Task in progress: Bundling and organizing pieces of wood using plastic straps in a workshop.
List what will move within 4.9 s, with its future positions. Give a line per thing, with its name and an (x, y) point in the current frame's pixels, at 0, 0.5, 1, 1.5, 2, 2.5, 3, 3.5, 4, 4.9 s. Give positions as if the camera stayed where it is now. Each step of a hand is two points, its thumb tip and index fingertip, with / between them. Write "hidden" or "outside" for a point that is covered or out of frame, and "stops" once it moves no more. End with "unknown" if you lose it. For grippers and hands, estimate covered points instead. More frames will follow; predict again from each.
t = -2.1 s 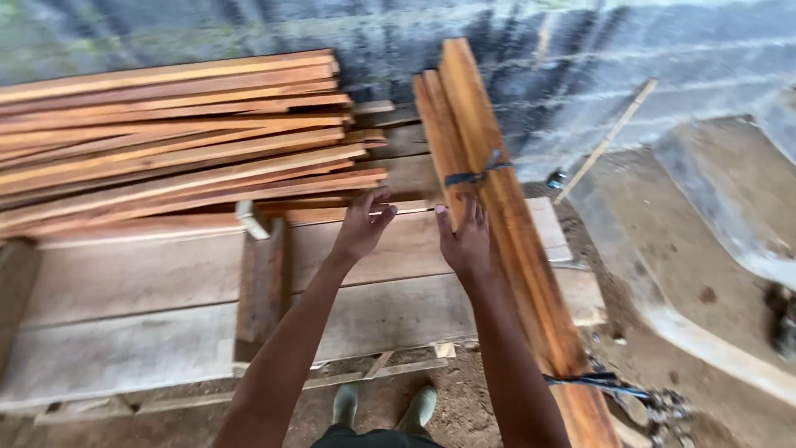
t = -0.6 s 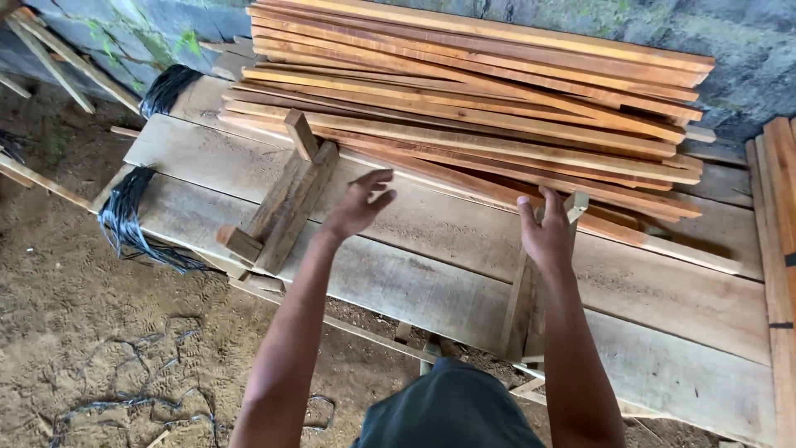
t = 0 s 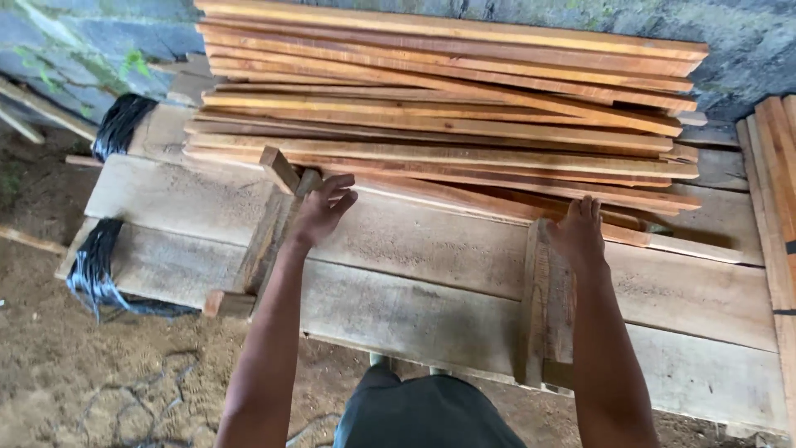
left hand: (356, 197)/(353, 181) (292, 168)/(289, 141) (302, 197)/(287, 141) (312, 197)/(298, 140) (315, 182)/(300, 157) (315, 185)/(302, 158) (319, 187)/(305, 156) (324, 187)/(302, 147) (325, 186)/(300, 148) (318, 190)/(298, 153)
right hand: (548, 224)/(576, 203) (545, 232)/(569, 212) (544, 232)/(561, 216) (544, 230)/(566, 215) (559, 206)/(596, 196) (546, 201)/(586, 191) (547, 193)/(586, 187) (548, 202)/(588, 195) (556, 207)/(595, 199) (550, 202)/(595, 193)

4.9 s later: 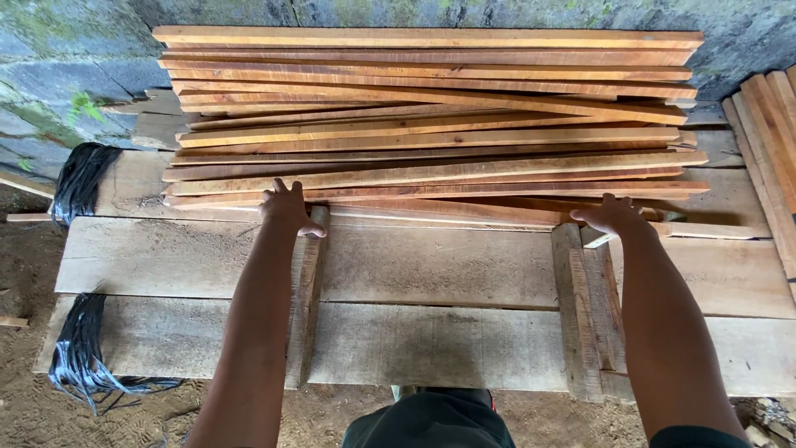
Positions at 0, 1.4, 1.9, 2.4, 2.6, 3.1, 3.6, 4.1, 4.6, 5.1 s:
long orange-brown wooden slat: (425, 71) (419, 54) (415, 83) (425, 103) (426, 111) (433, 142) (448, 201) (443, 251) stops
left hand: (325, 235)/(294, 197) (342, 85)/(340, 54) (346, 99)/(338, 77) (339, 106)/(335, 99) (354, 118)/(337, 100) (349, 151)/(341, 136) (372, 214)/(345, 192) (383, 258)/(361, 239) (386, 262)/(364, 245) (383, 253)/(363, 247)
right hand: (569, 214)/(606, 198) (499, 88)/(512, 59) (500, 103)/(508, 84) (507, 119)/(516, 101) (516, 124)/(521, 100) (535, 154)/(532, 133) (506, 211)/(540, 192) (500, 262)/(528, 245) (496, 269)/(522, 253) (498, 264)/(520, 257)

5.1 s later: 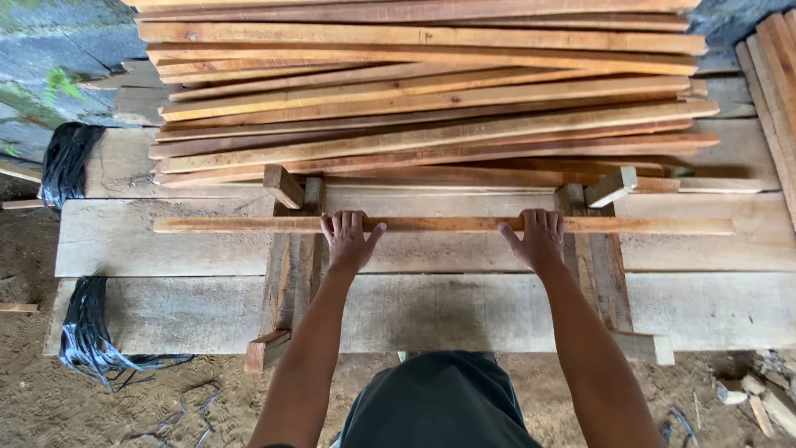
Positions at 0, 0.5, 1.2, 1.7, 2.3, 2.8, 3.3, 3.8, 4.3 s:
long orange-brown wooden slat: (443, 225) (446, 214) (437, 212) (434, 211) (443, 207) (433, 208) (436, 216) stops
left hand: (384, 225)/(364, 220) (387, 215)/(366, 209) (386, 211)/(365, 212) (388, 210)/(367, 213) (391, 199)/(366, 203) (395, 193)/(383, 206) (391, 202)/(384, 212) stops
right hand: (501, 230)/(523, 222) (502, 219)/(521, 208) (498, 210)/(515, 205) (499, 212)/(516, 206) (460, 205)/(483, 195) (453, 206)/(474, 207) (468, 197)/(483, 210) (467, 185)/(476, 201) (469, 188)/(479, 206)

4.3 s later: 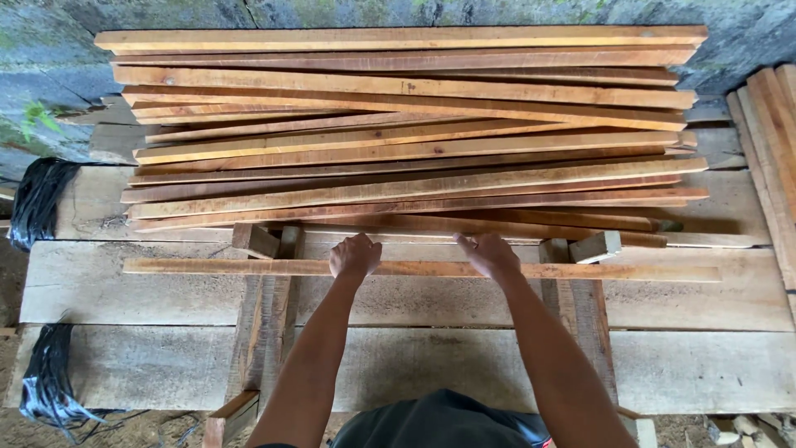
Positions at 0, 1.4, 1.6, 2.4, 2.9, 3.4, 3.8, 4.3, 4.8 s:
long wooden slat with black mark: (405, 86) (405, 86) (405, 86) (405, 86) (405, 86) (405, 86) (405, 86) (386, 96) (393, 100)
left hand: (373, 249)/(370, 255) (353, 255)/(347, 261) (352, 254)/(346, 261) (352, 254)/(349, 258) (353, 251)/(353, 255) (341, 230)/(339, 227) (337, 188)/(341, 173) (309, 113)/(307, 85) (326, 116)/(311, 100)
right hand: (458, 241)/(470, 257) (480, 246)/(491, 261) (482, 243)/(491, 257) (481, 247)/(491, 259) (481, 243)/(490, 252) (490, 230)/(496, 227) (484, 183)/(489, 177) (489, 116)/(496, 90) (479, 121)/(494, 106)

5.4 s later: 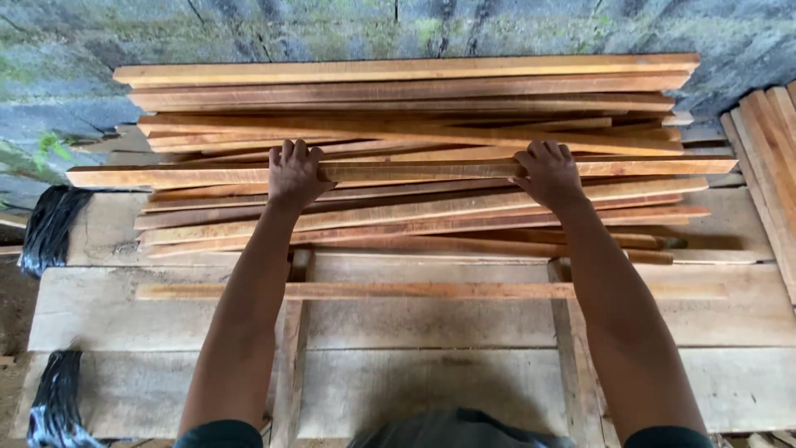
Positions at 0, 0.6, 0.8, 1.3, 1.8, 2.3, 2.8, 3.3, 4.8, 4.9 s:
long wooden slat with black mark: (410, 171) (423, 253) (422, 291) (428, 316) (430, 310) (425, 302) stops
left hand: (326, 180)/(315, 157) (318, 252)/(306, 237) (338, 292)/(309, 270) (340, 317)/(327, 297) (347, 314)/(336, 295) (395, 312)/(380, 293) (404, 298)/(384, 297) (343, 289)/(321, 303) (345, 315)/(331, 293) (345, 313)/(329, 293)
right hand: (518, 183)/(520, 158) (538, 249)/(549, 232) (524, 281)/(548, 264) (521, 316)/(539, 296) (510, 314)/(526, 295) (465, 317)/(484, 299) (457, 311)/(479, 300) (458, 310)/(483, 303) (525, 313)/(539, 294) (524, 312)/(538, 292)

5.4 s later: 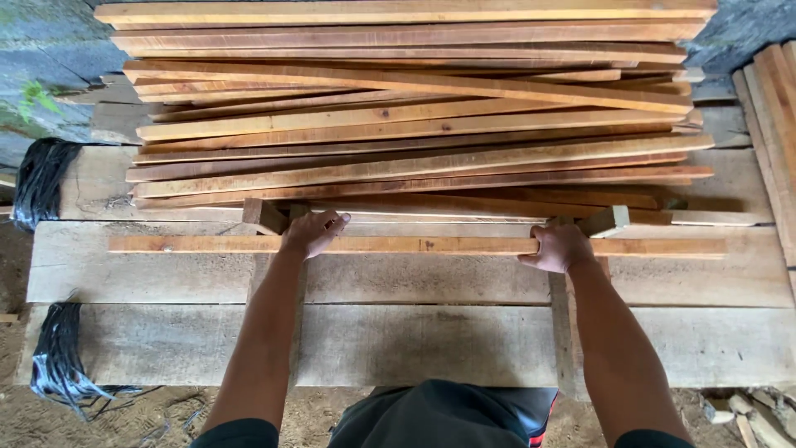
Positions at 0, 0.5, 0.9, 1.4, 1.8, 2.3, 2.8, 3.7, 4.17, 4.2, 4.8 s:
long pale orange wooden slat: (408, 11) (408, 11) (408, 11) (408, 11) (408, 11) (408, 11) (408, 11) (408, 11) (408, 11) (408, 11) (396, 44)
left hand: (345, 223)/(337, 231) (344, 217)/(330, 227) (343, 221)/(332, 228) (343, 219)/(335, 228) (335, 218)/(330, 222) (349, 222)/(338, 229) (355, 228)/(343, 235) (350, 183)/(347, 178) (328, 95)/(331, 85) (326, 86)/(329, 75) (330, 64)/(313, 28)
right hand: (522, 262)/(537, 244) (523, 260)/(539, 241) (525, 263)/(539, 244) (518, 261)/(533, 246) (520, 262)/(533, 248) (518, 257)/(535, 244) (520, 232)/(537, 246) (505, 183)/(517, 187) (507, 88)/(509, 71) (508, 80)/(510, 62) (490, 58)/(505, 24)

